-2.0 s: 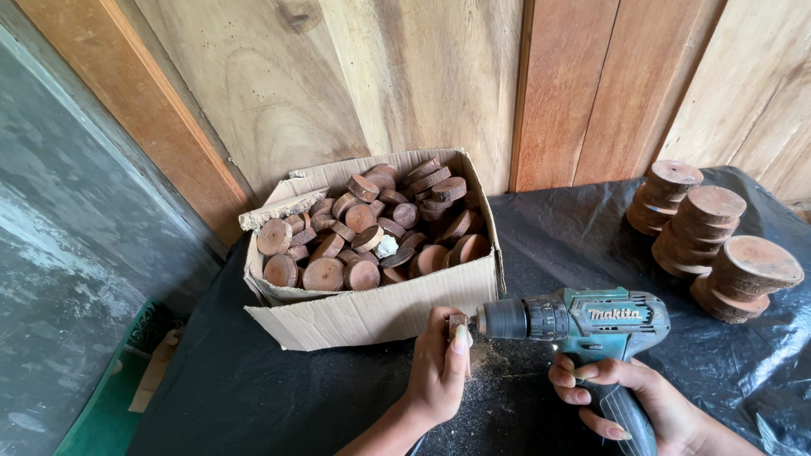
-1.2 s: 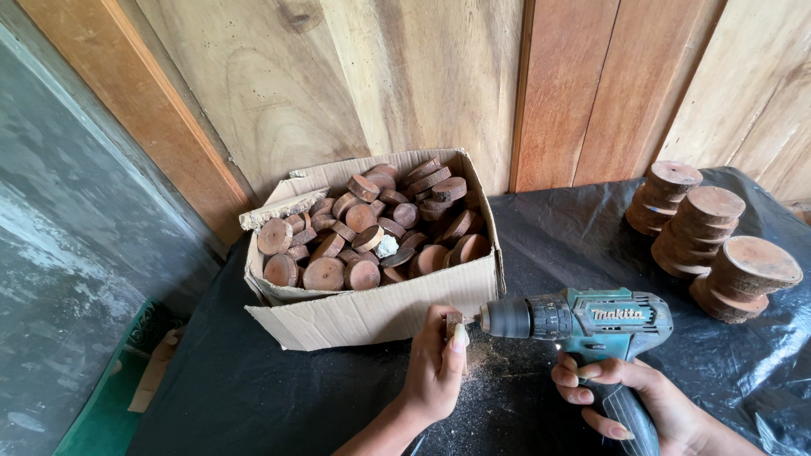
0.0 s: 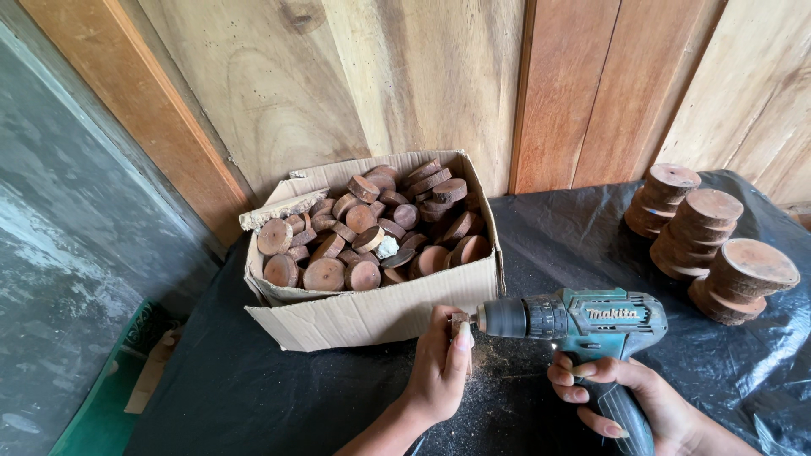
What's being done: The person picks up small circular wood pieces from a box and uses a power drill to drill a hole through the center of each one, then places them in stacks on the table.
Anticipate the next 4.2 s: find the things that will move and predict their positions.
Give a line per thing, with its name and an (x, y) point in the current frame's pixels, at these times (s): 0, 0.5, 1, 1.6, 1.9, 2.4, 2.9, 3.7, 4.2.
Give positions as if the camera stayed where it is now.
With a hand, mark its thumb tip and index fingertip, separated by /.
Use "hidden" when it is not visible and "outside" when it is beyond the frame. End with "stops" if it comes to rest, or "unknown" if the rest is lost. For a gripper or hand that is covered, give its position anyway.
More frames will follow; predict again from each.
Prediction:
teal Makita cordless drill: (603, 326) (605, 324) (602, 326) (602, 326) (606, 326) (604, 327) (600, 327) (604, 327) (630, 327)
round wood slice with pale streak: (463, 336) (454, 333) (462, 336) (464, 336) (457, 334) (458, 335) (462, 338) (454, 334) (443, 339)
left hand: (464, 333)/(470, 336) (455, 328)/(463, 333) (463, 332)/(470, 336) (465, 334)/(472, 335) (458, 329)/(468, 335) (460, 329)/(466, 337) (468, 334)/(473, 336) (454, 327)/(463, 333) (421, 320)/(458, 320)
right hand: (584, 376)/(562, 368) (586, 373)/(562, 364) (583, 375)/(561, 368) (583, 375)/(562, 367) (585, 375)/(562, 365) (586, 375)/(562, 367) (581, 375)/(560, 368) (585, 372)/(562, 364) (606, 365)/(579, 359)

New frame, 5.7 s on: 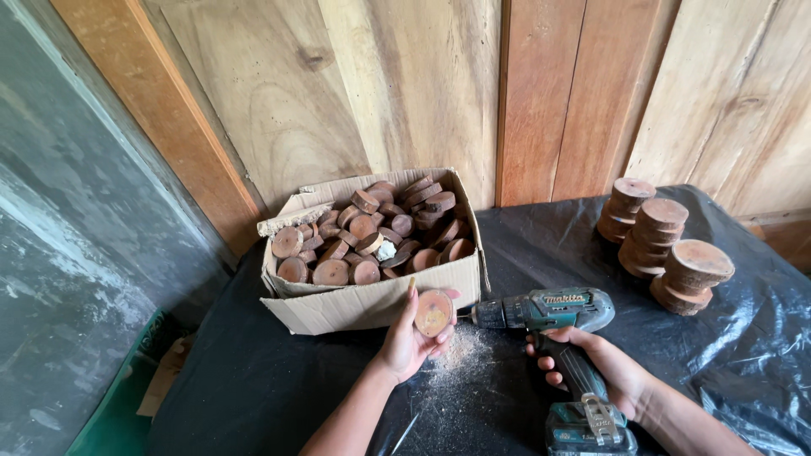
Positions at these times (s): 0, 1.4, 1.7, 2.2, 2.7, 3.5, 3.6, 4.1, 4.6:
round wood slice with pale streak: (433, 313) (457, 318) (460, 323) (550, 300) (540, 314) (487, 310) (483, 310) (490, 347) (489, 334)
left hand: (411, 289)/(460, 299) (439, 305)/(474, 293) (461, 341)/(461, 285) (433, 304)/(477, 308) (448, 315)/(479, 313) (483, 356)/(496, 328) (482, 349)/(496, 313) (475, 341)/(495, 339) (481, 352)/(495, 329)
right hand: (548, 334)/(531, 349) (476, 368)/(478, 289) (457, 361)/(455, 310) (567, 333)/(520, 284) (537, 291)/(520, 318) (484, 339)/(483, 273) (491, 355)/(489, 271) (474, 343)/(478, 338) (481, 336)/(482, 296)

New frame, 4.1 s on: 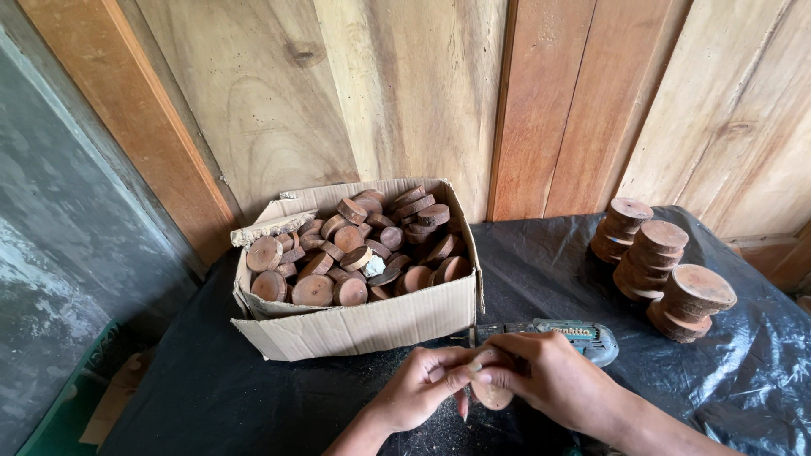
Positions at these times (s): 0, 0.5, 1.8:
round wood slice with pale streak: (492, 381) (490, 365) (716, 270)
left hand: (476, 375)/(496, 370) (482, 387)/(496, 359) (377, 312)/(435, 332)
right hand: (475, 376)/(478, 370) (483, 369)/(481, 322) (699, 293)/(722, 254)

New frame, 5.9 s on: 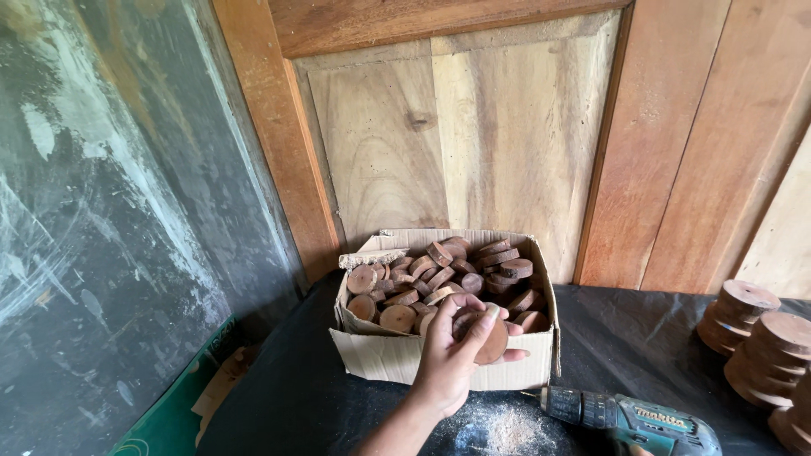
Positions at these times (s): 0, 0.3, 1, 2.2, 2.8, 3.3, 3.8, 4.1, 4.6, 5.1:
teal Makita cordless drill: hidden hidden (665, 439) (764, 408) (758, 404) (712, 409) (708, 419) (697, 420) (690, 424) (690, 425)
round wood slice with dark speckles: (483, 338) (494, 342) (520, 377) (510, 387) (517, 391) (509, 385) (511, 387) (518, 392) (522, 400) (522, 401)
left hand: (492, 317)/(486, 314) (482, 342)/(496, 311) (549, 416)/(515, 346) (530, 415)/(514, 367) (505, 378)/(498, 379) (494, 369)/(528, 359) (494, 370)/(526, 364) (499, 375)/(541, 378) (506, 386)/(539, 379) (507, 384)/(543, 382)

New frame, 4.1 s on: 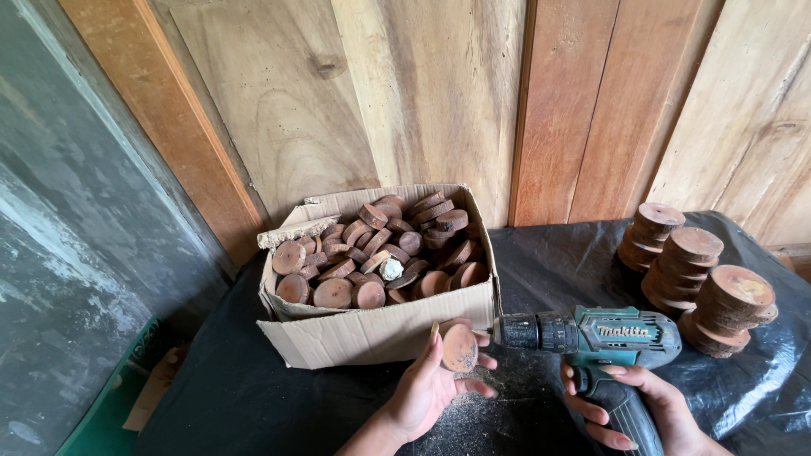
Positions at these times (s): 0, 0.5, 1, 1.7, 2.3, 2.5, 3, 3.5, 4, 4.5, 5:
left hand: (436, 335)/(478, 329) (445, 344)/(477, 329) (446, 341)/(481, 331) (445, 344)/(480, 342) (438, 342)/(478, 345) (439, 347)/(478, 348) (446, 344)/(481, 335) (447, 346)/(479, 341) (452, 348)/(480, 340) (447, 348)/(479, 340) (450, 353)/(471, 360)
right hand: (609, 369)/(568, 385) (601, 386)/(561, 378) (599, 380)/(564, 384) (599, 384)/(562, 384) (598, 391)/(560, 385) (599, 392)/(562, 386) (594, 388)/(561, 385) (596, 393)/(563, 383) (596, 393)/(564, 383) (596, 387)/(563, 385) (599, 382)/(564, 387)

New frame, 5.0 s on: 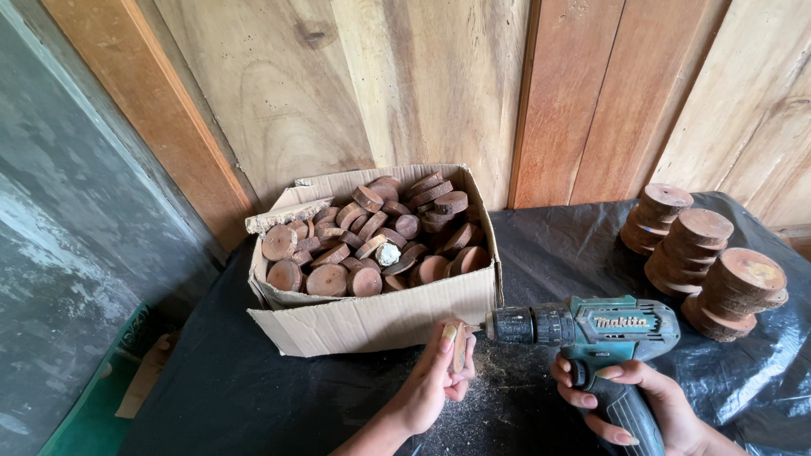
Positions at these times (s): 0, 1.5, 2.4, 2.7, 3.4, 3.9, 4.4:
right hand: (607, 372)/(569, 376) (592, 385)/(563, 384) stops

